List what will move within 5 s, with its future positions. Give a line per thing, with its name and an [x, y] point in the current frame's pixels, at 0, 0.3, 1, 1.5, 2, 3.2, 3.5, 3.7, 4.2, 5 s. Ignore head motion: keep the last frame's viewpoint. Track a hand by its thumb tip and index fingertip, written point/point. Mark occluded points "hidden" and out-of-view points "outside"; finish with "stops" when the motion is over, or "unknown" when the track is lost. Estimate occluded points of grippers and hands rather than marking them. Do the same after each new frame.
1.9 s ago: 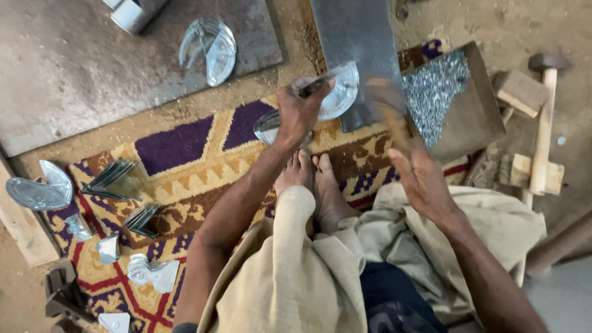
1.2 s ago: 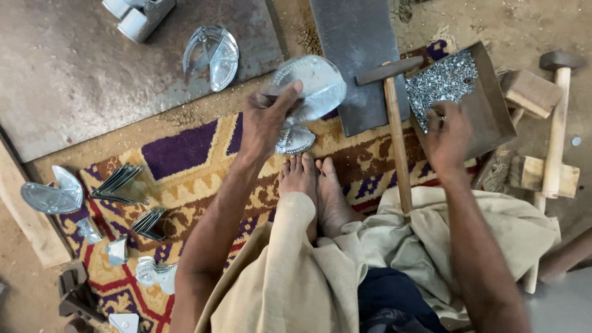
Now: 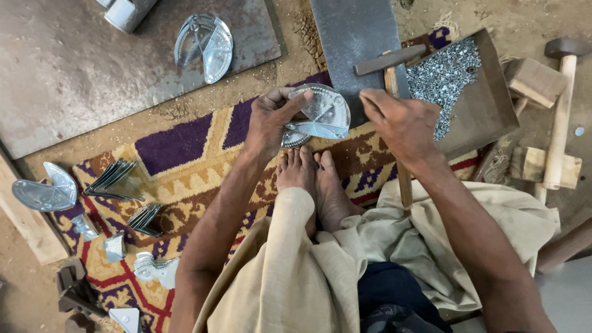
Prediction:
wooden-handled cross-peen hammer: [392, 91] [392, 91] [410, 128] [408, 120] [399, 130] [391, 111] stops
rounded embossed sheet-metal corner piece: [320, 112] [324, 115] [340, 106] [340, 104] [342, 102] [198, 41] stops
rounded embossed sheet-metal corner piece: hidden hidden hidden hidden hidden [287, 127] [291, 121] [293, 121] [298, 122] [313, 124]
left hand: [306, 95]/[305, 97] [311, 100]/[309, 104] [325, 94]/[325, 98] [329, 91]/[327, 95] [326, 94]/[325, 98] [290, 147]/[277, 116] [293, 114]/[287, 89] unknown
right hand: [365, 102]/[369, 94] [383, 122]/[414, 99] [419, 166]/[413, 186] [406, 160]/[414, 161] [410, 162]/[417, 169] [433, 104]/[431, 102] [453, 113]/[451, 104] [446, 117]/[461, 86] [355, 92]/[373, 47] [345, 132]/[344, 118]

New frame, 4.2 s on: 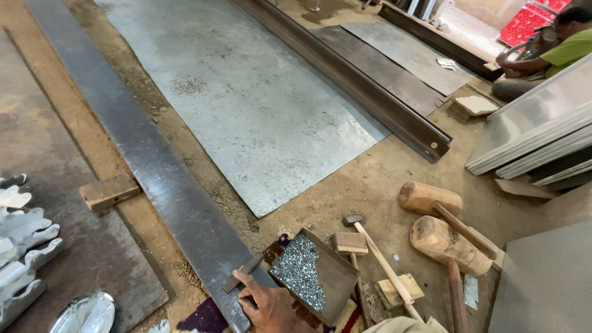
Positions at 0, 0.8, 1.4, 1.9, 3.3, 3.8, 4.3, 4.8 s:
wooden-handled cross-peen hammer: [245, 273] [245, 273] [245, 273] [263, 306] [289, 302] [268, 305] stops
rounded embossed sheet-metal corner piece: outside outside [214, 328] [220, 316] [220, 316] [207, 324] outside outside
left hand: [194, 324]/[185, 312] outside/[208, 330] [197, 328]/[200, 331] [209, 317]/[211, 326] [210, 314]/[210, 325] [191, 326]/[188, 323] outside/[169, 330] [178, 328]/[175, 324]
right hand: [240, 305]/[239, 269] outside/[231, 330] [267, 327]/[280, 307] [297, 323]/outside [294, 329]/[296, 332] [291, 302]/[288, 330] [294, 270]/[295, 270] [277, 285]/[288, 260]

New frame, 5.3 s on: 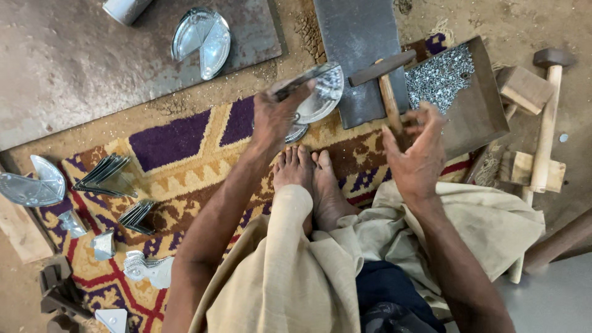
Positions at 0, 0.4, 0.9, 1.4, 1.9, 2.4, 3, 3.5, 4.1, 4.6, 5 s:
wooden-handled cross-peen hammer: [391, 111] [412, 122] [412, 128] [394, 126] [401, 120] [390, 122] [393, 116] [393, 116] [393, 116] [394, 115] [412, 124]
rounded embossed sheet-metal corner piece: [313, 93] [328, 86] [333, 90] [335, 89] [333, 83] [333, 85] [310, 96] [323, 106] [315, 117] [329, 114] [340, 108]
left hand: [310, 89]/[305, 86] [326, 88]/[320, 78] [331, 84]/[329, 79] [333, 82]/[330, 79] [330, 77]/[326, 76] [331, 78]/[327, 77] [298, 82]/[298, 90] [308, 90]/[310, 97] [303, 100]/[304, 107] [316, 97]/[318, 104] [327, 94]/[327, 102]
right hand: [383, 126]/[422, 102] [408, 148]/[406, 166] [416, 164]/[404, 170] [401, 154]/[399, 162] [400, 159]/[396, 167] [391, 150]/[386, 169] [419, 96]/[424, 93] [447, 113]/[452, 104] [366, 99]/[375, 82] [381, 136]/[401, 126] [415, 151]/[406, 170]

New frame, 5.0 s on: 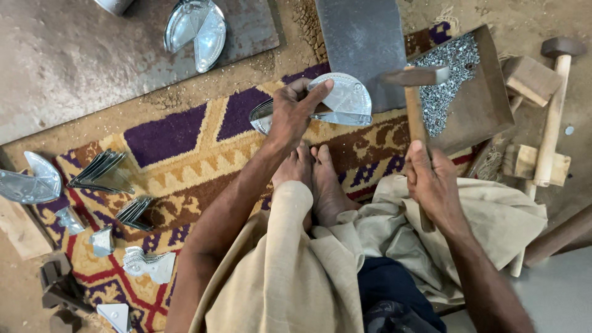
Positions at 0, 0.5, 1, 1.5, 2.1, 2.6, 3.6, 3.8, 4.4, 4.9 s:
wooden-handled cross-peen hammer: [415, 116] [395, 119] [409, 115] [514, 145] [394, 100] stops
rounded embossed sheet-metal corner piece: [340, 100] [343, 98] [343, 99] [342, 98] [283, 70] [197, 27] stops
rounded embossed sheet-metal corner piece: hidden hidden hidden hidden [278, 118] [278, 118] [283, 122] [283, 120] [290, 109] [333, 123]
left hand: [327, 86]/[327, 94] [328, 85]/[329, 91] [331, 86]/[330, 92] [329, 86]/[328, 93] [259, 58]/[263, 60] [198, 27]/outside [286, 137]/[280, 116] [283, 143]/[279, 126] [273, 109]/[266, 91] [334, 125]/[334, 109]
right hand: [418, 144]/[408, 165] [404, 148]/[399, 153] [409, 147]/[411, 152] [453, 159]/[437, 159] [394, 112]/[386, 130] [438, 103]/[441, 100] [444, 116]/[475, 97] [411, 96]/[449, 69] [374, 127]/[416, 91] [354, 132]/[354, 118]

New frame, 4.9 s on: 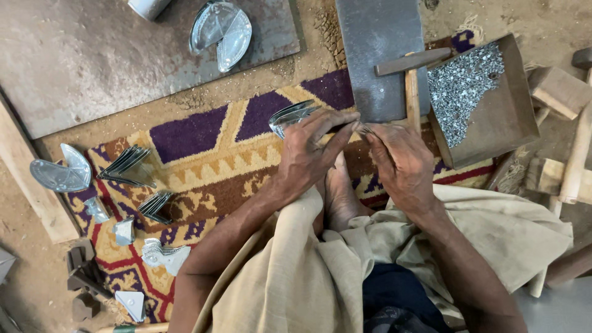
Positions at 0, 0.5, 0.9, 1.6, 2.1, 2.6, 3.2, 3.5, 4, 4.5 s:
wooden-handled cross-peen hammer: [413, 109] [413, 109] [413, 109] [440, 115] [438, 122] [436, 121] [411, 122] [406, 116] stops
rounded embossed sheet-metal corner piece: [350, 129] [354, 136] [350, 139] [354, 98] [356, 98] [356, 97] [348, 92] [345, 91] [304, 98] [313, 93]
left hand: [351, 130]/[351, 115] [346, 142]/[349, 130] [354, 145]/[356, 130] [340, 94]/[338, 104] [341, 93]/[338, 104] [341, 92]/[340, 102] [340, 87]/[334, 97] [328, 95]/[325, 87] [303, 86]/[299, 80] [313, 91]/[300, 77]
right hand: [370, 138]/[371, 124] [372, 143]/[371, 130] [369, 150]/[375, 136] [437, 148]/[427, 168] [441, 167]/[425, 181] [434, 156]/[445, 157] [414, 152]/[422, 164] [413, 137]/[400, 159] [440, 79]/[446, 78] [444, 96]/[497, 68]

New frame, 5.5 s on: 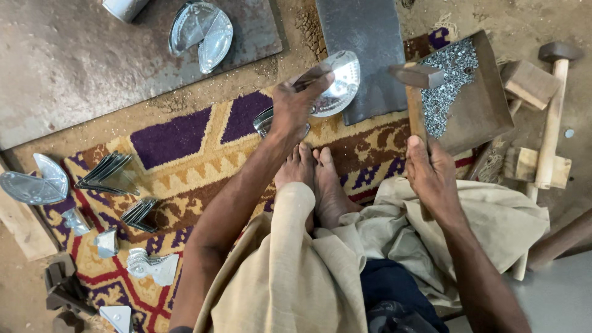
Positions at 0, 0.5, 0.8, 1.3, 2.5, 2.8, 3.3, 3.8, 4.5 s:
wooden-handled cross-peen hammer: [416, 115] [414, 123] [385, 117] [481, 115] [403, 102] stops
rounded embossed sheet-metal corner piece: [332, 84] [336, 84] [336, 84] [336, 82] [318, 98] [320, 103] [319, 113] [329, 120] [297, 126]
left hand: [329, 80]/[325, 74] [333, 78]/[329, 71] [334, 78]/[331, 73] [335, 76]/[330, 71] [301, 82]/[301, 87] [306, 90]/[304, 92] [308, 96]/[307, 101] [318, 100]/[318, 105] [283, 110]/[283, 112]
right hand: [412, 144]/[407, 161] [417, 156]/[405, 171] [397, 147]/[399, 158] [446, 162]/[433, 166] [440, 100]/[447, 91] [445, 103]/[481, 79] [367, 94]/[397, 58] [390, 133]/[418, 119] [355, 113]/[361, 105]

